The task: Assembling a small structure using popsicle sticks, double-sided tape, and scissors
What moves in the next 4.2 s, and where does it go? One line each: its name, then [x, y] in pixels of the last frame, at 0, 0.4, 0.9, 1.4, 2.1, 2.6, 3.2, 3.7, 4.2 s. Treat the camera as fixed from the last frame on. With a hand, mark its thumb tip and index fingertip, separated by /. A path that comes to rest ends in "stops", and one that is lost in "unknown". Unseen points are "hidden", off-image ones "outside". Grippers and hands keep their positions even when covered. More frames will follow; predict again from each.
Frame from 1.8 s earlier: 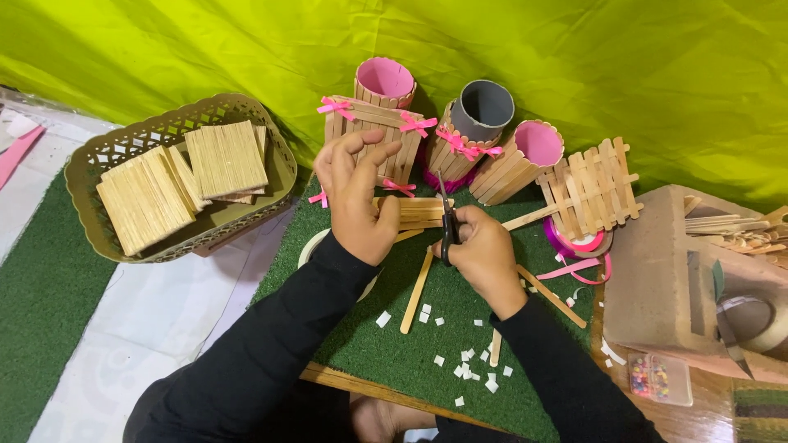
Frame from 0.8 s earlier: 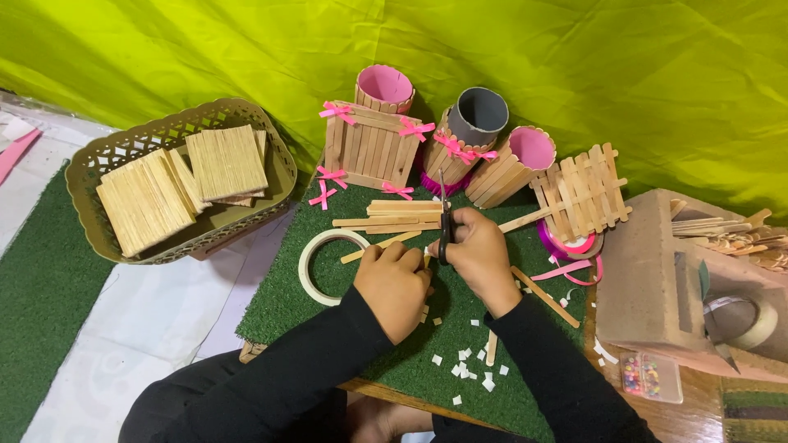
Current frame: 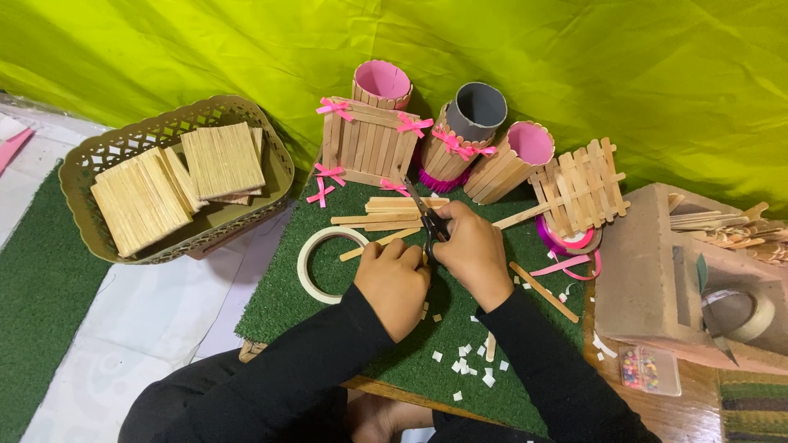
black and green scissors: [430, 220] [433, 218] [486, 227] [541, 281] [524, 276] [529, 271] [534, 282] stops
left hand: [433, 282]/[422, 274] [427, 275]/[422, 276] [430, 282]/[426, 274] [437, 277]/[436, 264] [495, 319]/[497, 300] [495, 325]/[503, 300] [504, 308]/[515, 268] [514, 323]/[509, 252] [532, 263]/[530, 256]
right hand: [428, 246]/[440, 220] [445, 244]/[443, 216] [478, 260]/[495, 218] [535, 307]/[556, 280] [528, 309]/[547, 294] [527, 303]/[547, 289] [562, 317]/[562, 308] [549, 316]/[558, 304] [559, 306]/[558, 300]

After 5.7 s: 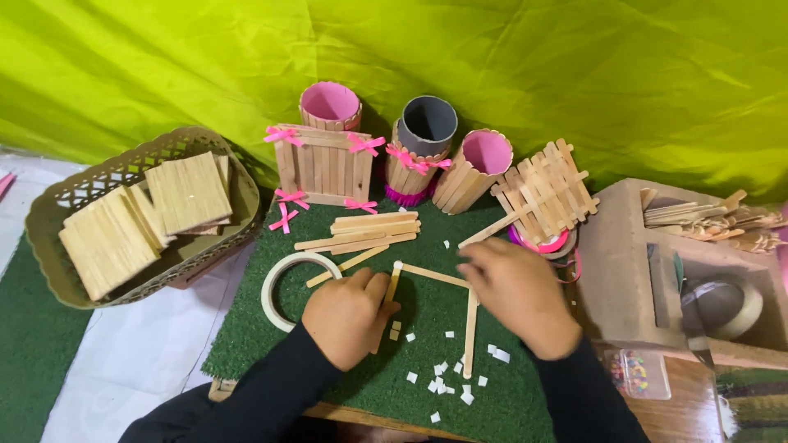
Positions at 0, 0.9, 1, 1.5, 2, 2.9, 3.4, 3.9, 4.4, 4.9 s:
left hand: [389, 306]/[379, 290] [393, 285]/[388, 266] stops
right hand: [470, 269]/[466, 255] [454, 270]/[455, 264] [430, 254]/[428, 251] [407, 249]/[408, 246] stops

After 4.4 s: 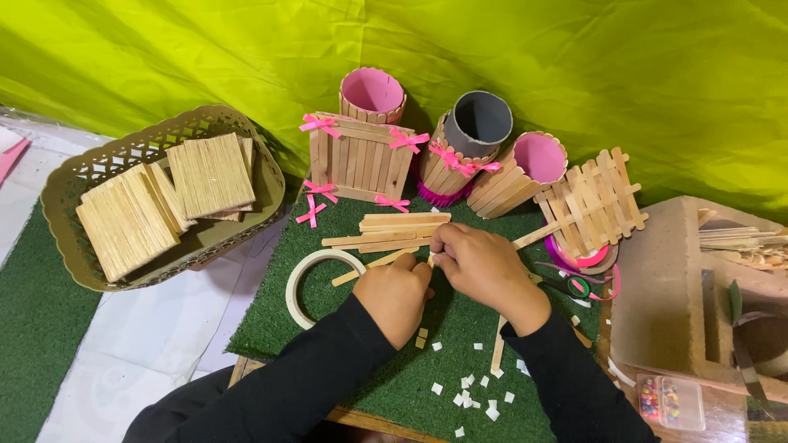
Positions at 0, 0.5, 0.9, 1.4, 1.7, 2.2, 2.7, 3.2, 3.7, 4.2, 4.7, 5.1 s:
left hand: [425, 290]/[419, 280] [424, 290]/[419, 279] [422, 287]/[419, 279] [420, 288]/[417, 281] [421, 288]/[419, 281] [426, 291]/[420, 280] [427, 290]/[419, 280] [420, 287]/[420, 280] [421, 289]/[420, 281] [426, 294]/[416, 281] [482, 300]/[483, 298] [510, 346]/[511, 304]
right hand: [441, 259]/[441, 254] [441, 261]/[445, 254] [443, 262]/[445, 257] [443, 261]/[442, 258] [443, 263]/[444, 259] [443, 248]/[452, 254] [432, 247]/[441, 243] [443, 249]/[444, 251] [445, 250]/[440, 254] [524, 279]/[525, 279] [527, 298]/[526, 294] [524, 299]/[523, 290]

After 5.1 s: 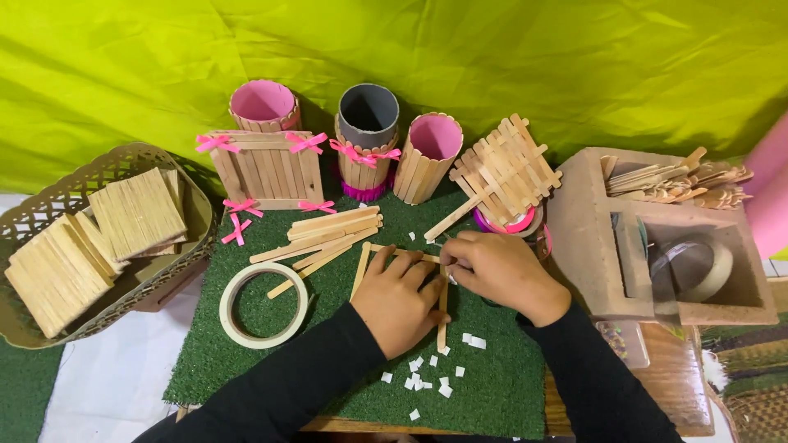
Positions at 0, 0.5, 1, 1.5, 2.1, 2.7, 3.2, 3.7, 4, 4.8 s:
left hand: [446, 318]/[440, 278] [444, 317]/[440, 269] [443, 320]/[441, 271] [443, 318]/[438, 271] [441, 317]/[435, 273] [443, 320]/[435, 273] [442, 320]/[435, 272] [444, 321]/[433, 277] [360, 279]/[358, 261] [357, 322]/[341, 303]
right hand: [455, 271]/[454, 263] [457, 266]/[450, 261] [460, 267]/[453, 265] [454, 260]/[459, 260] [446, 268]/[439, 255] [455, 264]/[457, 258] [455, 261]/[458, 261] [484, 254]/[491, 259] [486, 301]/[480, 294] [435, 335]/[457, 322]

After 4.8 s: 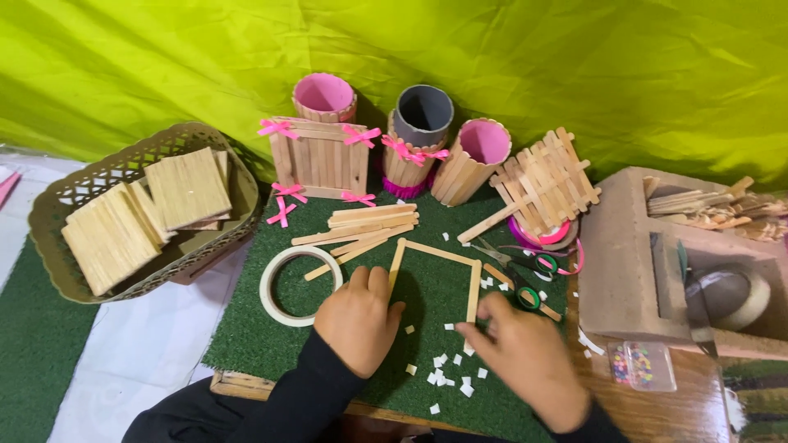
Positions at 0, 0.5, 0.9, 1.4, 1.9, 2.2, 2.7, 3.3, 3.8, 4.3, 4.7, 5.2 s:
wooden popsicle stick: [373, 210] [355, 207] [345, 200] [386, 202] [458, 239] [446, 236] [443, 243] stops
left hand: [391, 306]/[379, 285] [311, 257]/[298, 241] [320, 223]/[321, 202] [372, 199]/[372, 192] [430, 224]/[428, 224] [416, 229]/[419, 225] [406, 238]/[407, 229] [403, 239]/[403, 233] [403, 240]/[399, 235] [399, 242]/[397, 235] [399, 239]/[399, 233] [399, 234]/[404, 225]
right hand: [464, 328]/[486, 319] [371, 210]/[384, 219] [385, 211]/[387, 206] [405, 212]/[400, 203] [499, 252]/[493, 244] [487, 247]/[482, 243] [483, 256]/[477, 251] [490, 257]/[482, 259] [492, 262]/[483, 260] [490, 261]/[482, 261] stops

